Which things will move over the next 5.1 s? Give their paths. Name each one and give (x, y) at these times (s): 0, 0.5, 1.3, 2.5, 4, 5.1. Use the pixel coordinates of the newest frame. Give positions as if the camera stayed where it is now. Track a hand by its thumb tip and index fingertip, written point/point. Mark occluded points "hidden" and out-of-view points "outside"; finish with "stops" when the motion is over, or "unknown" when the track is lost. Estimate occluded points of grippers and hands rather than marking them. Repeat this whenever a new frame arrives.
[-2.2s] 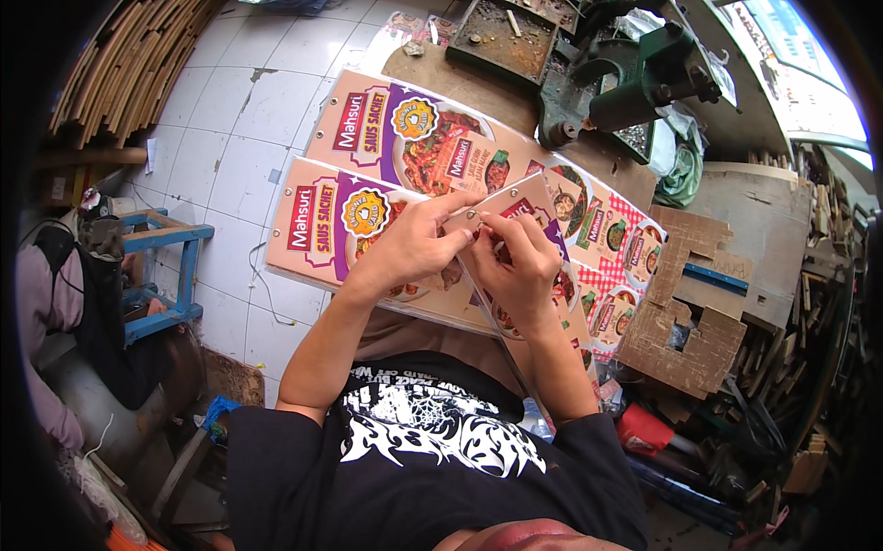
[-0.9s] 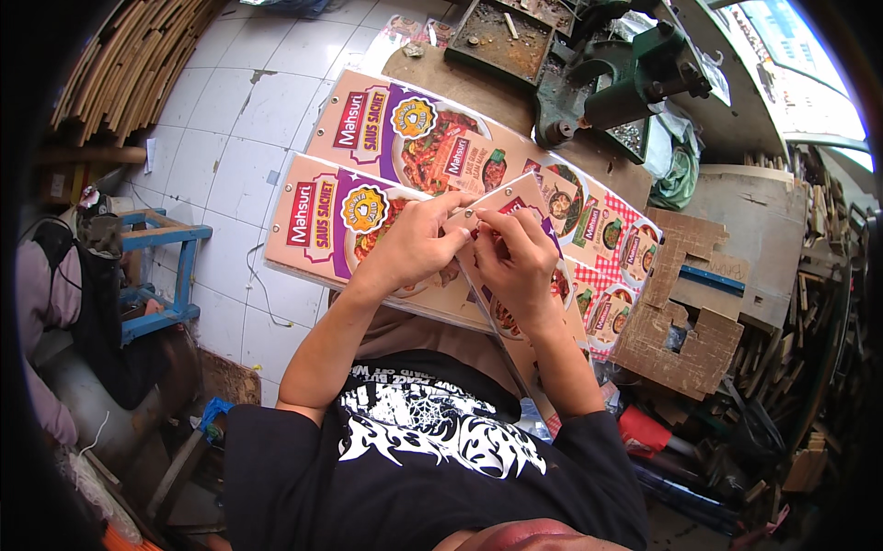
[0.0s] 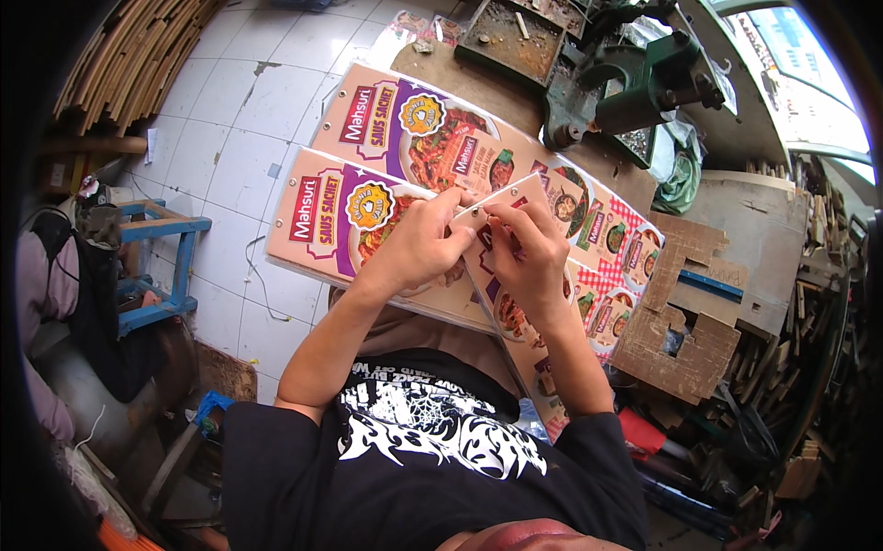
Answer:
laminated Mahsuri display strip: (524, 333) (523, 334) (520, 333) (520, 334) (523, 347) (541, 314)
right hand: (497, 228)/(493, 209) (497, 228)/(497, 209) (491, 230)/(487, 210) (496, 233)/(503, 219) (490, 226)/(496, 218) (572, 260)/(576, 255)

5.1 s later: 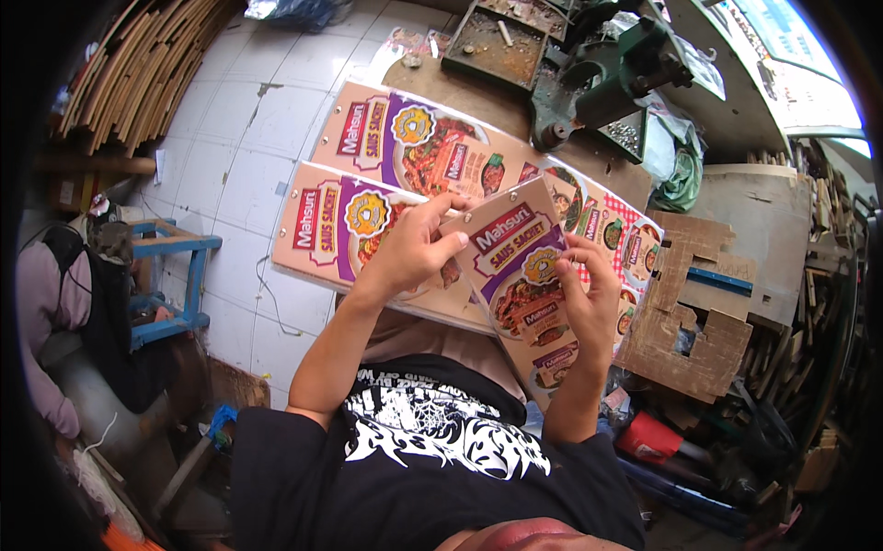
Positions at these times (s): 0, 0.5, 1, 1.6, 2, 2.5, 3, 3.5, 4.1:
laminated Mahsuri display strip: (535, 314) (519, 340) (506, 346) (503, 346) (502, 343) (509, 342) (503, 338) (540, 322) (537, 323)
left hand: (462, 242)/(469, 218) (423, 270)/(439, 275) (395, 300)/(406, 298) (393, 295)/(397, 296) (388, 289)/(393, 292) (304, 204)/(316, 201) (406, 278)/(406, 275) (468, 236)/(468, 238) (458, 248)/(464, 215)
right hand: (563, 260)/(567, 254) (538, 316)/(540, 306) (521, 323)/(521, 313) (513, 322)/(513, 312) (511, 319)/(511, 309) (513, 315)/(513, 305) (515, 307)/(516, 298) (567, 282)/(567, 280) (570, 280)/(570, 284)

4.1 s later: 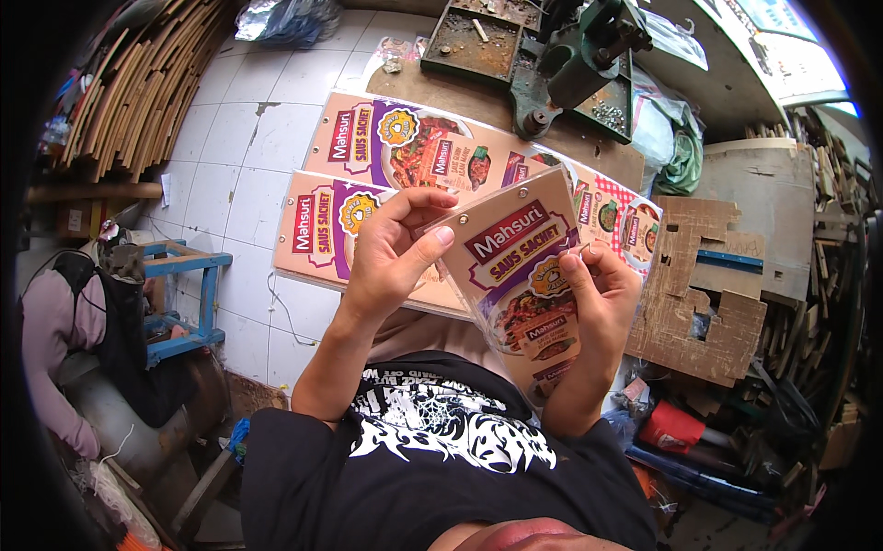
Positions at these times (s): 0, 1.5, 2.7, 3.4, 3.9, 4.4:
laminated Mahsuri display strip: (533, 303) (529, 302) (477, 324) (471, 332) stops
left hand: (447, 232)/(451, 200) (446, 239)/(440, 196) (438, 226)/(438, 211) (434, 257)/(451, 234) (436, 260)/(451, 238) (434, 262)/(452, 242)

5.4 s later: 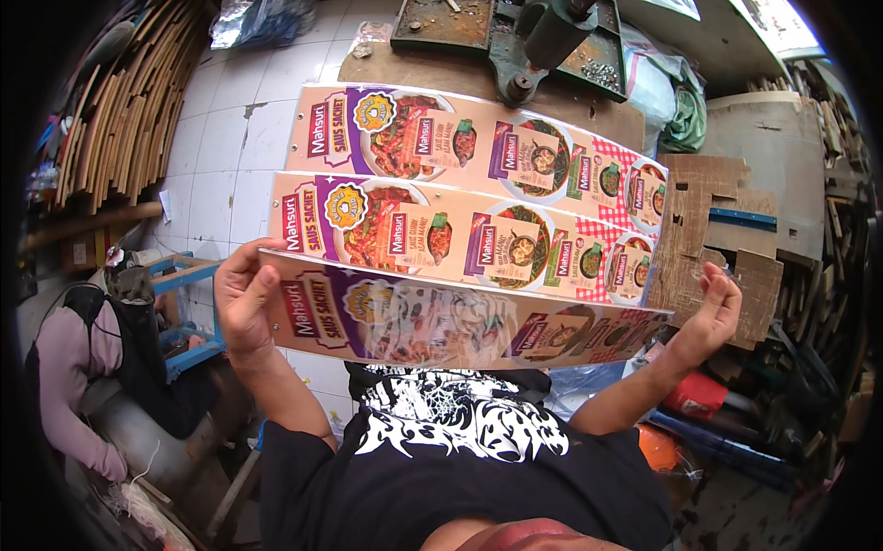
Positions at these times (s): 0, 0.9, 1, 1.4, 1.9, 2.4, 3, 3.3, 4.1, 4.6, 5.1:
laminated Mahsuri display strip: (469, 324) (490, 283) (498, 297) (501, 325) (498, 325) (497, 333) (500, 337) (499, 336) (485, 355) (486, 240) (487, 187)
left hand: (269, 269)/(279, 241) (287, 209)/(284, 199) (306, 190)/(301, 178) (427, 203)/(430, 182) (431, 183)/(428, 175) (248, 159)/(244, 151) (408, 192)/(408, 180) (406, 172)/(403, 167) (216, 262)/(263, 238) (262, 261)/(295, 220) (271, 189)/(280, 180)
right hand: (717, 274)/(707, 268) (701, 301)/(698, 297) (705, 311)/(703, 304) (700, 324)/(697, 315) (694, 325)/(693, 315) (700, 330)/(699, 321) (706, 339)/(701, 333) (707, 336)/(703, 331) (715, 329)/(710, 318) (697, 288)/(691, 278) (707, 235)/(697, 228)

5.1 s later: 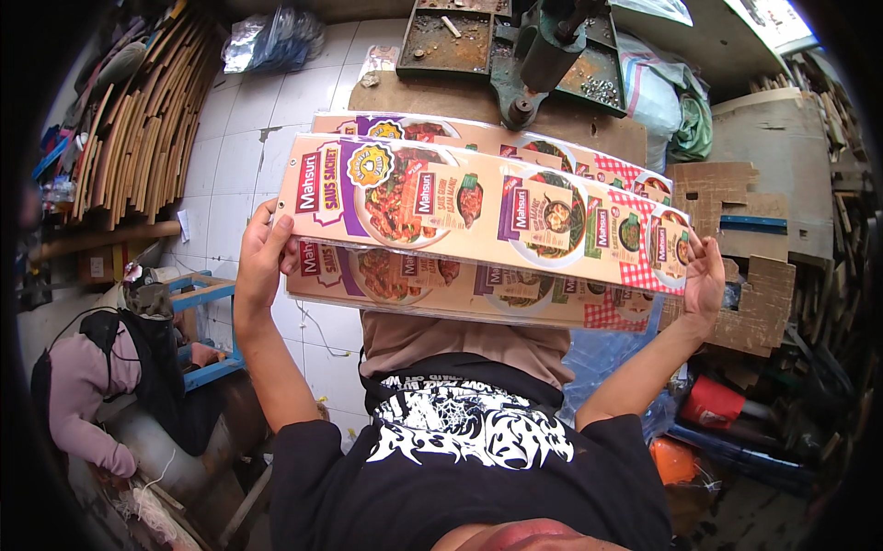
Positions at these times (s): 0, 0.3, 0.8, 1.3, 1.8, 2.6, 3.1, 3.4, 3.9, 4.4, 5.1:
laminated Mahsuri display strip: (494, 209) (494, 181) (498, 172) (494, 172) stops
left hand: (289, 214)/(297, 205) (300, 196)/(299, 182) (304, 185)/(299, 172) (310, 191)/(297, 175) (308, 203)/(300, 188) (306, 208)/(299, 196) (304, 208)/(305, 219) stops
right hand: (714, 244)/(703, 239) (711, 211)/(700, 207) (703, 195)/(694, 193) (700, 199)/(689, 193) (693, 242)/(687, 238) (669, 272)/(665, 271) (669, 268)/(664, 267) (669, 262)/(663, 261) stops

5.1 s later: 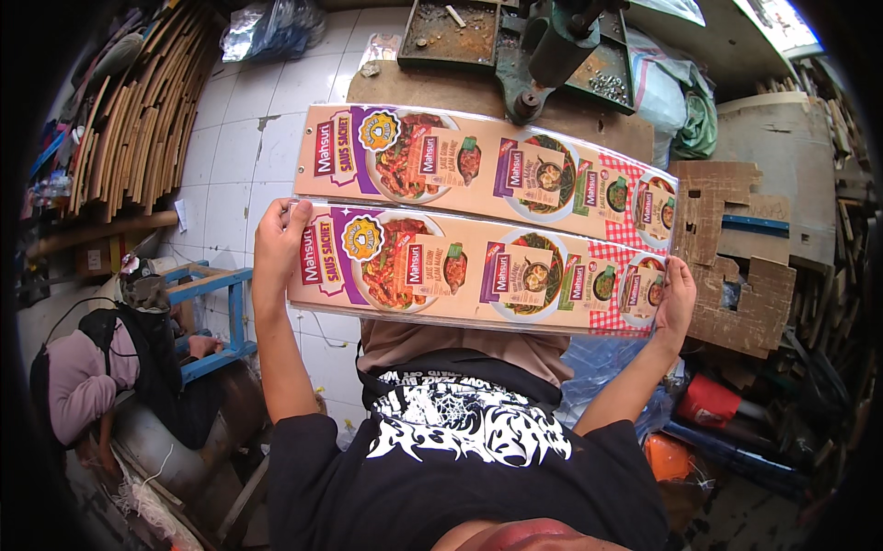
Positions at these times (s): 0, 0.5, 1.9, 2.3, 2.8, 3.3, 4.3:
laminated Mahsuri display strip: (476, 269) (477, 261) (480, 263) (488, 263) (542, 250) (549, 298) (518, 322)
left hand: (303, 199)/(307, 212) (304, 193)/(306, 207) (296, 228)/(289, 223) (302, 233)/(294, 221) (349, 233)/(338, 185) (451, 248)/(454, 204) (464, 249)/(479, 227)
right hand: (674, 261)/(669, 259) (677, 250)/(672, 248) (670, 282)/(664, 285) (675, 283)/(670, 283) (723, 274)/(718, 271) (596, 242)/(598, 240) (490, 239)/(501, 239)

